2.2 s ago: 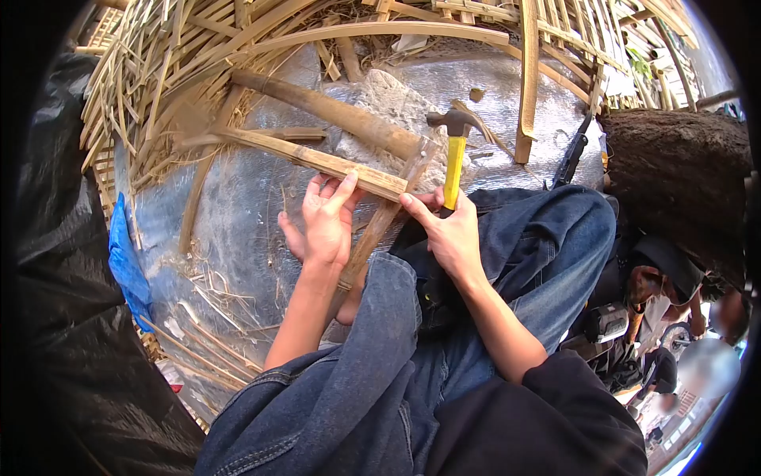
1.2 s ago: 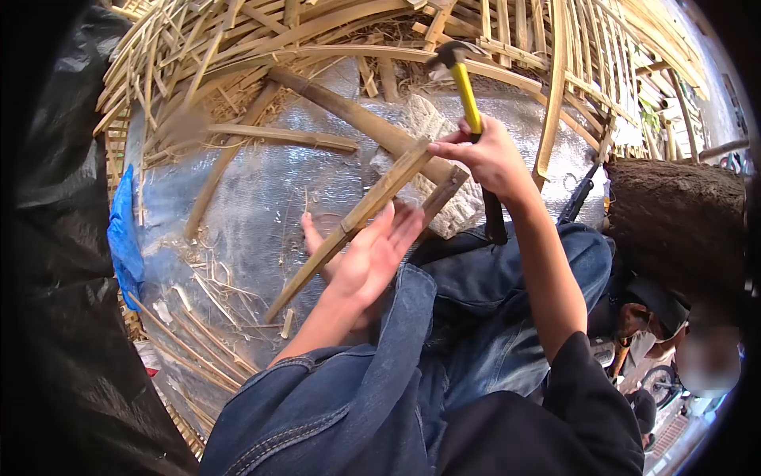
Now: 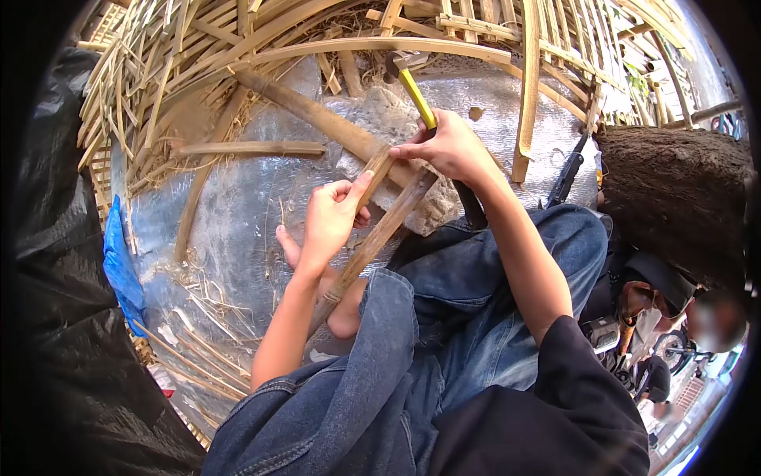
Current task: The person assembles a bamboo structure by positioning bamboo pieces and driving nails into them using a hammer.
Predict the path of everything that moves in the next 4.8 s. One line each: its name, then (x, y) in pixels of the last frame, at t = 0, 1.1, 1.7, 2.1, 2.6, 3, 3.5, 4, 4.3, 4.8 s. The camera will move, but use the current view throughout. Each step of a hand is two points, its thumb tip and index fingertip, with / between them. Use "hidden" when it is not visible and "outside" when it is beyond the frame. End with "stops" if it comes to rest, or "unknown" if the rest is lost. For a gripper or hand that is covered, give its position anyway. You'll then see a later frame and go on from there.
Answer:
split bamboo slat: (359, 196) (370, 181) (365, 173) (355, 184) (296, 249) (299, 249) (299, 248) (307, 259) (301, 252) (315, 241)
left hand: (367, 174)/(365, 205) (375, 184)/(376, 166) (367, 180)/(369, 162) (367, 179)/(369, 160) (368, 181)/(370, 164) (368, 182)/(369, 166) (372, 179)/(371, 164) (368, 181)/(370, 169) (369, 180)/(370, 167) (179, 244)/(175, 241)
right hand: (396, 157)/(422, 148) (392, 160)/(421, 141) (388, 161)/(419, 143) (390, 157)/(421, 144) (392, 156)/(426, 143) (389, 141)/(423, 150) (391, 137)/(406, 132) (385, 144)/(401, 135) (388, 145)/(401, 135) (384, 146)/(406, 144)

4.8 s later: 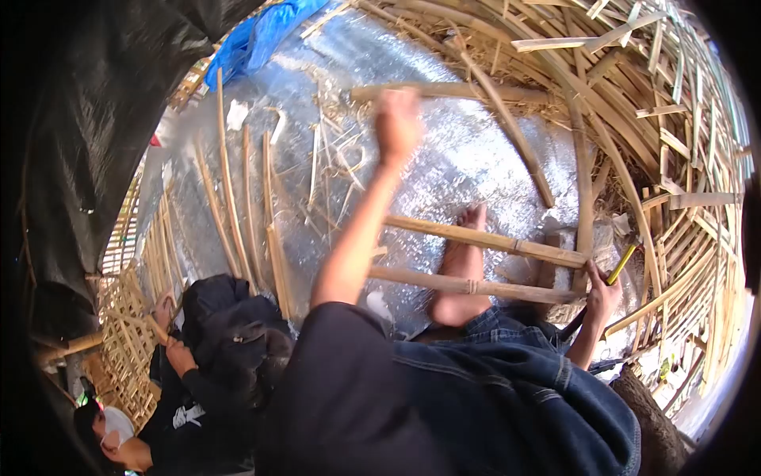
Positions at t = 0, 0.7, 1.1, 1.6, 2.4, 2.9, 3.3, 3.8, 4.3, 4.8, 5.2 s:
split bamboo slat: (482, 239) (482, 240) (477, 239) (485, 239) (522, 264) (527, 268) stops
left hand: (419, 108)/(418, 101) (339, 97)/(337, 96) (341, 99)/(335, 97) (380, 70)/(383, 64) (586, 261)/(586, 256) (586, 261)/(587, 254) (588, 256)/(589, 248) (587, 262)/(590, 256) stops
right hand: (591, 262)/(596, 273) (591, 262)/(600, 278) (590, 263)/(600, 278) (588, 264)/(595, 268) (586, 264)/(595, 275) (588, 264)/(597, 278) (589, 265)/(597, 278) (588, 264)/(598, 278) (587, 263)/(594, 273) (588, 263)/(597, 277) (617, 276)/(607, 286)

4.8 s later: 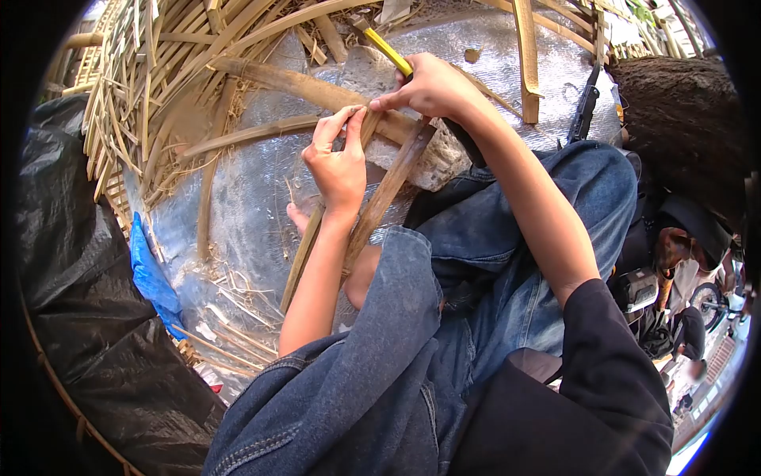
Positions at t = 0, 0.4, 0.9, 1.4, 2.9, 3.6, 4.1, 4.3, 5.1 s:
claw hammer with yellow and black handle: (394, 56) (401, 52) (417, 117) (406, 118) stops
right hand: (372, 109)/(410, 90) (389, 73)/(415, 86) (435, 144)/(453, 145) (425, 141)/(449, 143) (419, 146)/(450, 147) (424, 148)/(446, 146) (416, 140)/(448, 141) stops

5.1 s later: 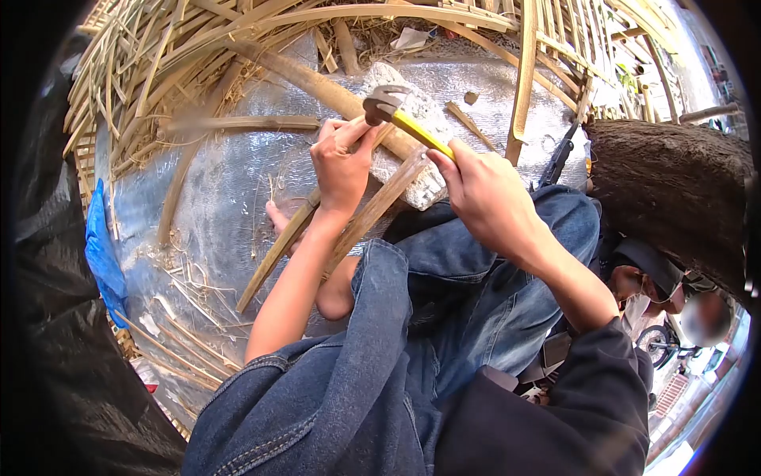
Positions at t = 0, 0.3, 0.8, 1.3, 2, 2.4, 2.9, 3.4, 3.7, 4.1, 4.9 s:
claw hammer with yellow and black handle: (422, 134) (419, 134) (425, 136) (438, 137) (433, 122) (424, 126) (423, 122) (419, 130) (419, 124) (418, 110) (446, 108)
split bamboo slat: (304, 213) (304, 214) (305, 212) (288, 231) (321, 202) (317, 202) (318, 203) (320, 206) (321, 203) stops
left hand: (376, 130)/(374, 117) (375, 130)/(374, 120) (374, 129)/(372, 117) (352, 152)/(336, 134) (343, 158)/(331, 200) (342, 163)/(328, 200) (346, 162)/(332, 189) (343, 166)/(333, 183) (344, 162)/(329, 189) (341, 165)/(334, 183) (336, 175)/(341, 165)
right hand: (435, 158)/(458, 164) (431, 159)/(453, 166) (435, 160)/(459, 167) (446, 160)/(462, 167) (442, 146)/(458, 155) (436, 149)/(453, 156) (434, 146)/(453, 155) (434, 151)/(457, 155) (434, 141)/(455, 149) (433, 143)/(455, 152) (455, 133)/(460, 157)

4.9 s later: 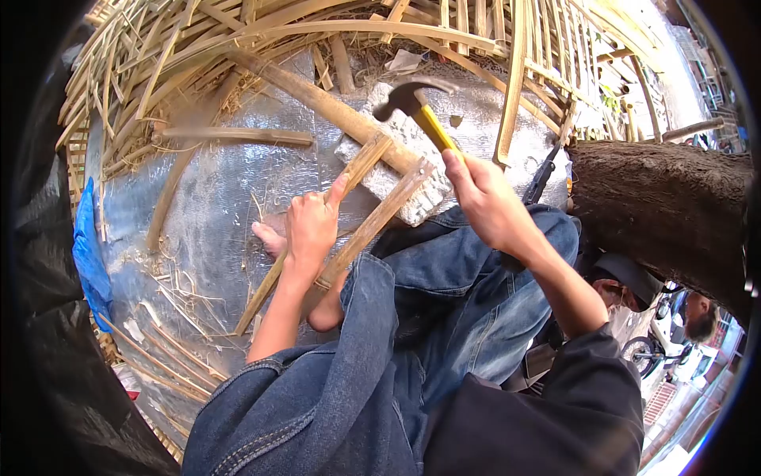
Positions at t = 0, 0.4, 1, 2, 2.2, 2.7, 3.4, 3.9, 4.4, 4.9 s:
claw hammer with yellow and black handle: (438, 133) (415, 149) (402, 179) (414, 156) (428, 130) (415, 153) (422, 148) (456, 121) (454, 143) (441, 152)
left hand: (328, 192)/(334, 181) (343, 175)/(328, 204) (341, 185)/(327, 199) (345, 174)/(323, 205) (345, 174)/(323, 202) (347, 179)/(323, 204) (347, 177)/(324, 205) (347, 176)/(329, 203) (349, 174)/(329, 205) (349, 176)/(335, 219)
right hand: (445, 157)/(449, 178) (435, 160)/(442, 185) (417, 198)/(436, 202) (425, 174)/(442, 179) (433, 162)/(446, 172) (429, 167)/(445, 173) (442, 161)/(453, 173) (455, 158)/(463, 165) (460, 169)/(463, 180) (450, 172)/(455, 183)

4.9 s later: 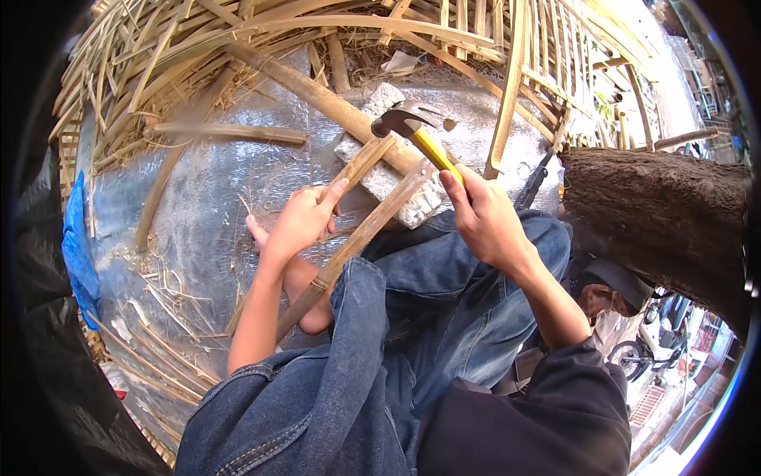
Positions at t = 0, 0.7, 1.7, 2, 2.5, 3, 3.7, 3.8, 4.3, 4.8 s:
claw hammer with yellow and black handle: (436, 156) (427, 154) (423, 149) (420, 151) (439, 114) (430, 153) (440, 106) (432, 132) (446, 95) (430, 142)
split bamboo slat: (314, 214) (313, 211) (322, 209) (323, 211) (326, 202) stops
left hand: (342, 177)/(326, 220) (343, 181)/(337, 217) stops
right hand: (446, 176)/(450, 187) (435, 178)/(443, 183) (434, 168)/(447, 181) (435, 163)/(449, 174) (442, 148)/(448, 171) (440, 160)/(461, 180) (440, 140)/(459, 167) (444, 142)/(465, 171) (451, 133)/(466, 154) (447, 154)/(461, 173)

